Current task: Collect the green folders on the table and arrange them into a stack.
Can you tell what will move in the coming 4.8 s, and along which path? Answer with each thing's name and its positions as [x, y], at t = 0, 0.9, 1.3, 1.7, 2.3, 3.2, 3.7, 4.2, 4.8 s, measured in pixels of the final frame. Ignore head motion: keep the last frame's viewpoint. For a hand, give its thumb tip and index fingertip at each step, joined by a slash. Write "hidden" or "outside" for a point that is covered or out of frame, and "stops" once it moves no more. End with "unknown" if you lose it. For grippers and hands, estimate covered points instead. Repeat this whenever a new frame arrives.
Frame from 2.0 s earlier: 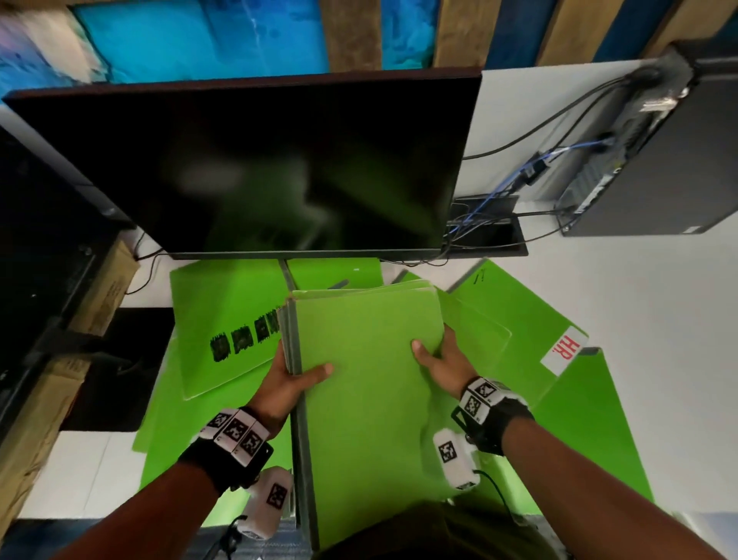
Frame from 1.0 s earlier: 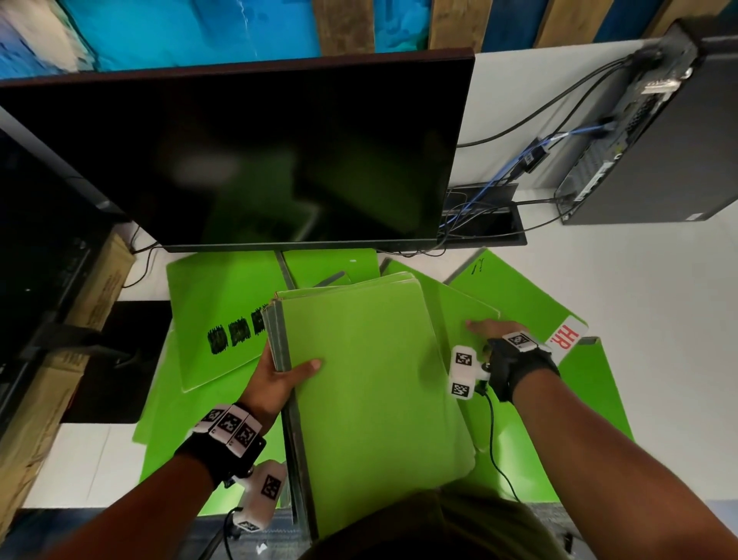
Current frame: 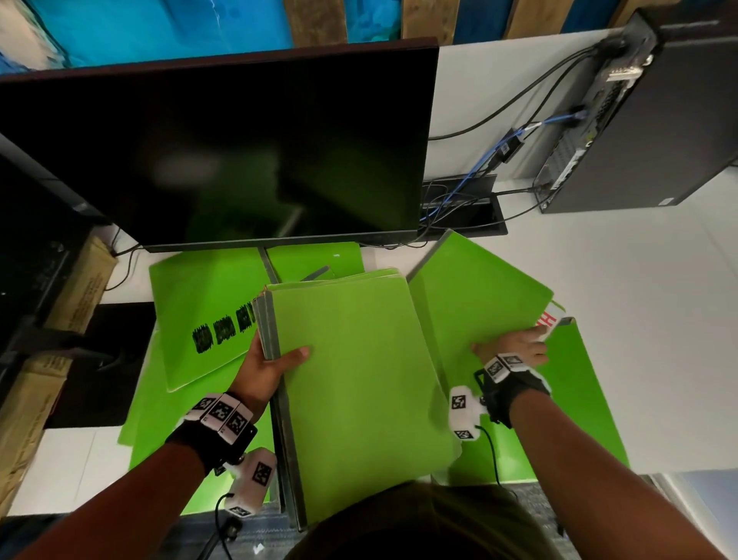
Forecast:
thick stack of green folders: [357, 393] [356, 392] [355, 391] [351, 403] [349, 401] [356, 417] [359, 416] [338, 398] [216, 411]
plain green folder: [475, 309] [562, 298] [574, 275] [507, 281] [495, 293] [393, 403] [363, 417] [343, 399] [217, 406]
green folder labeled HR: [496, 341] [543, 333] [548, 326] [516, 326] hidden hidden hidden hidden hidden
plain green folder: [542, 410] [542, 410] [542, 410] [542, 410] [542, 410] [542, 410] [542, 410] [511, 412] [489, 357]
left hand: [309, 351]/[293, 321] [312, 348]/[297, 320] [312, 348]/[295, 318] [307, 346]/[293, 323] [303, 343]/[287, 320] [310, 366]/[290, 343] [328, 378]/[293, 334] [288, 373]/[257, 337] [142, 416]/[125, 389]
right hand: [472, 346]/[547, 334] [639, 308]/[630, 299] [632, 298]/[677, 255] [575, 284]/[609, 247] [574, 308]/[591, 264] [452, 364]/[467, 327] [410, 374]/[438, 338] [548, 390]/[595, 378] [459, 362]/[455, 313]

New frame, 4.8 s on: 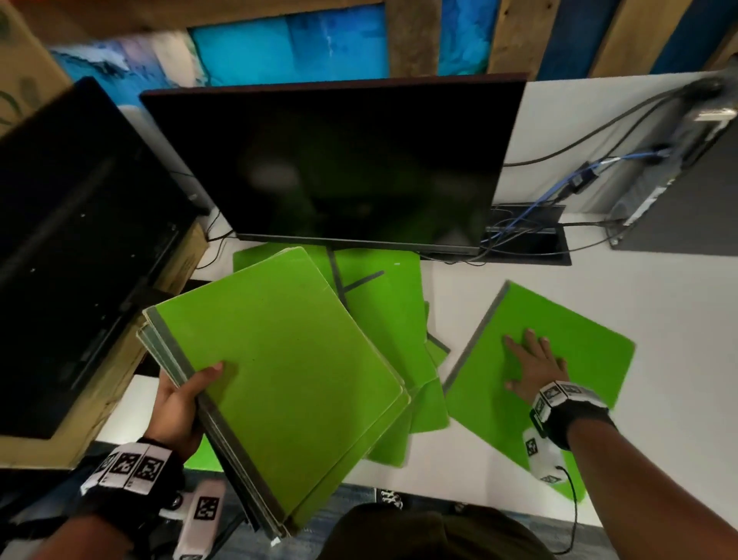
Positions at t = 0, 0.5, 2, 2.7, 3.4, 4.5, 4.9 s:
thick stack of green folders: [277, 381] [269, 393] [380, 369] [383, 370] [383, 372] [410, 389] [422, 386]
plain green folder: [280, 375] [272, 387] [386, 368] [388, 367] [388, 368] [415, 387] [427, 384]
plain green folder: [540, 379] [527, 363] [529, 372] [524, 370] [519, 366] [587, 418] [631, 483]
plain green folder: [429, 360] [420, 368] [529, 385] [526, 379] [520, 375] [586, 430] [626, 496]
left hand: [221, 371]/[210, 347] [211, 383]/[200, 362] [339, 335]/[317, 318] [338, 336]/[310, 317] [339, 337]/[319, 320] [373, 344]/[359, 325] [393, 337]/[378, 316]
right hand: [506, 384]/[507, 335] [410, 377]/[436, 346] [544, 373]/[576, 385] [542, 369]/[586, 375] [541, 367]/[599, 372] [612, 432]/[678, 443] [671, 520]/outside

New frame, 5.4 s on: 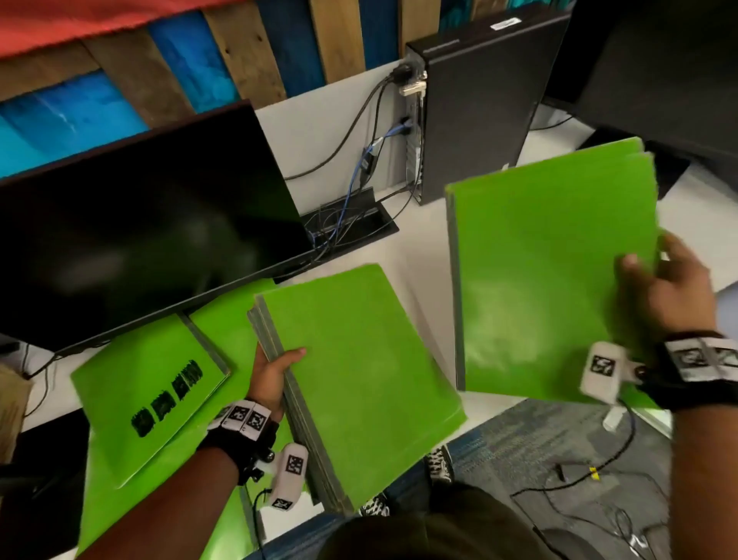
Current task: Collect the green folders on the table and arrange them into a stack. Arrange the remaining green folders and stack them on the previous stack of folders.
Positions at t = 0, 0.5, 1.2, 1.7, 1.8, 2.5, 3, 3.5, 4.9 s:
thick stack of green folders: [355, 381] [390, 387] [401, 359] [407, 325] [410, 325] [408, 327] [407, 334] stops
plain green folder: [556, 279] [412, 371] [407, 355] [411, 324] [413, 324] [412, 327] [410, 334] [411, 333] hidden
green folder with black scribbles: [150, 395] [150, 395] [150, 395] [150, 395] [150, 395] [243, 401] [267, 392] [277, 388] [408, 342]
plain green folder: [231, 323] [231, 323] [231, 323] [231, 323] [231, 323] [231, 323] [247, 340] [267, 363] hidden
left hand: [308, 350]/[285, 333] [328, 346]/[314, 330] [346, 336]/[316, 321] [273, 333]/[264, 312] [221, 362]/[220, 335] [250, 360]/[240, 337] [238, 324]/[209, 308] [230, 336]/[213, 334] [347, 314]/[325, 310]
right hand: [619, 249]/[632, 233] [448, 328]/[451, 307] [435, 321]/[427, 313] [427, 290]/[426, 284] [423, 288]/[431, 290] [420, 296]/[434, 299] [424, 300]/[434, 300] [424, 301]/[435, 300] [432, 282]/[442, 300]

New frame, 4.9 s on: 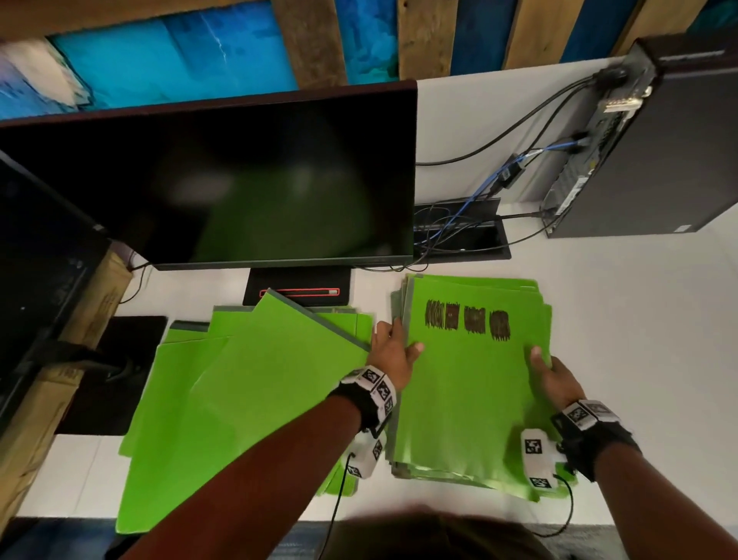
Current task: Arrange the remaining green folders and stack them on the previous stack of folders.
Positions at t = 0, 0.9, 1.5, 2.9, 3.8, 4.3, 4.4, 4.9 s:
thick stack of green folders: [473, 383] [467, 381] [460, 382] [462, 383] [458, 392] [461, 384] stops
plain green folder: [283, 375] [223, 407] [255, 375] [282, 350] [454, 378] [459, 377] [456, 384] [461, 387]
green folder with small scribble: [323, 335] [323, 335] [274, 353] [245, 366] hidden hidden hidden hidden
left hand: [421, 338]/[398, 320] [242, 385]/[252, 324] [288, 351]/[293, 298] [276, 335]/[270, 286] [407, 331]/[382, 317] [411, 335]/[378, 310] [409, 339]/[377, 311] [364, 331]/[352, 317]
right hand: [530, 342]/[532, 361] [517, 342]/[525, 358] [510, 340]/[526, 356] [512, 342]/[532, 357] [522, 357]/[518, 362] [530, 335]/[519, 350] [526, 341]/[519, 353] [504, 362]/[509, 362]

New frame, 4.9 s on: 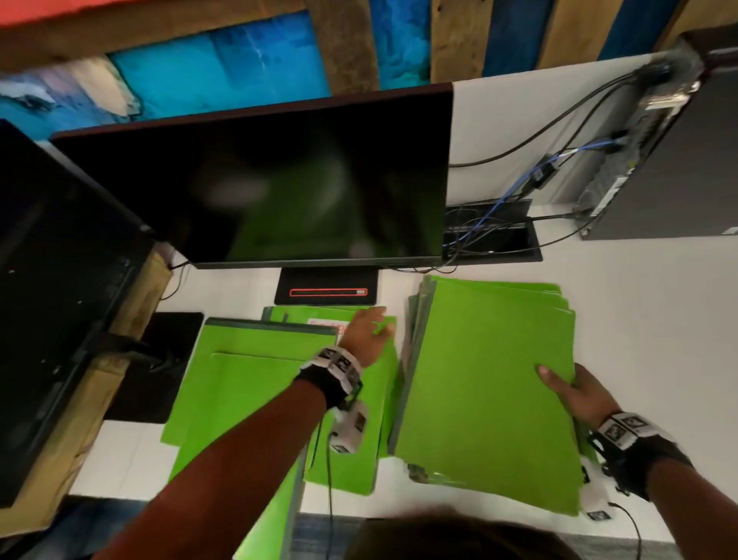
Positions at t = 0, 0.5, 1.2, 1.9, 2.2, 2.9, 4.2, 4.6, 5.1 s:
plain green folder: [490, 390] [488, 389] [487, 388] [486, 386] [486, 386] [483, 386] [503, 399] hidden hidden
plain green folder: [242, 433] [230, 451] [228, 347] [250, 379] [238, 386] [242, 392] [370, 388] [468, 394] [483, 389]
plain green folder: [242, 369] [242, 369] [242, 369] [266, 386] [260, 391] [263, 395] [402, 379] [458, 388] hidden
green folder labeled DOCUMENT: [346, 402] [346, 402] [346, 402] [346, 402] [346, 402] [346, 402] [346, 402] [346, 402] [327, 397]
left hand: [392, 331]/[380, 317] [328, 402]/[309, 362] [249, 287]/[257, 287] [315, 364]/[324, 317] [315, 370]/[303, 326] [314, 371]/[306, 326] [339, 267]/[345, 266] [417, 331]/[389, 312] [333, 344]/[300, 327]
right hand: [536, 366]/[540, 367] [530, 364]/[539, 368] [536, 369]/[538, 367] [534, 367]/[540, 367] [529, 365]/[537, 368] [531, 366]/[541, 369] [534, 360]/[542, 369] [557, 357]/[559, 369] [531, 380]/[542, 376]

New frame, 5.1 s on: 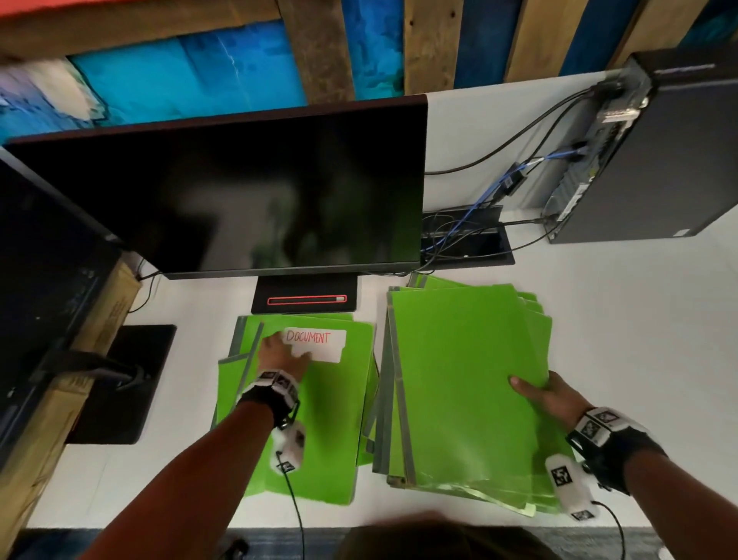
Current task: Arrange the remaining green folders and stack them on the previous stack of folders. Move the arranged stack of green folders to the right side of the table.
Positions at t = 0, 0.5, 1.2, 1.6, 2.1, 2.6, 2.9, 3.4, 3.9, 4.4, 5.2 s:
thick stack of green folders: [464, 390] [471, 393] [470, 392] [472, 394] [449, 393] [449, 393] [450, 394] [448, 402] [445, 397] [455, 401] [464, 340]
plain green folder: [464, 390] [471, 391] [473, 389] [479, 393] [454, 390] [451, 390] [451, 392] hidden hidden hidden hidden
green folder labeled DOCUMENT: [309, 406] [296, 417] [289, 412] [272, 436] [286, 412] [285, 414] [252, 399] [403, 378] [444, 387] [461, 390] [468, 378]
plain green folder: [248, 346] [248, 346] [248, 346] [248, 346] [257, 401] [251, 408] [222, 395] [401, 375] hidden hidden hidden
plain green folder: [231, 393] [231, 393] [262, 405] [247, 430] [274, 413] [274, 413] [242, 400] [402, 380] hidden hidden hidden
left hand: [313, 352]/[279, 336] [289, 381]/[243, 367] [307, 377]/[291, 328] [276, 386]/[266, 376] [250, 380]/[225, 385] [255, 379]/[241, 373] [198, 371]/[202, 349] [353, 332]/[350, 306] [400, 356]/[376, 324] [407, 348]/[393, 332] [396, 383]/[377, 313]
right hand: [507, 379]/[518, 375] [505, 380]/[510, 373] [506, 379]/[514, 365] [515, 389]/[520, 364] [486, 381]/[492, 363] [487, 385]/[493, 369] [484, 380]/[491, 368] [486, 392]/[488, 376] [520, 362]/[514, 369] [501, 390]/[508, 369] [534, 392]/[521, 373]

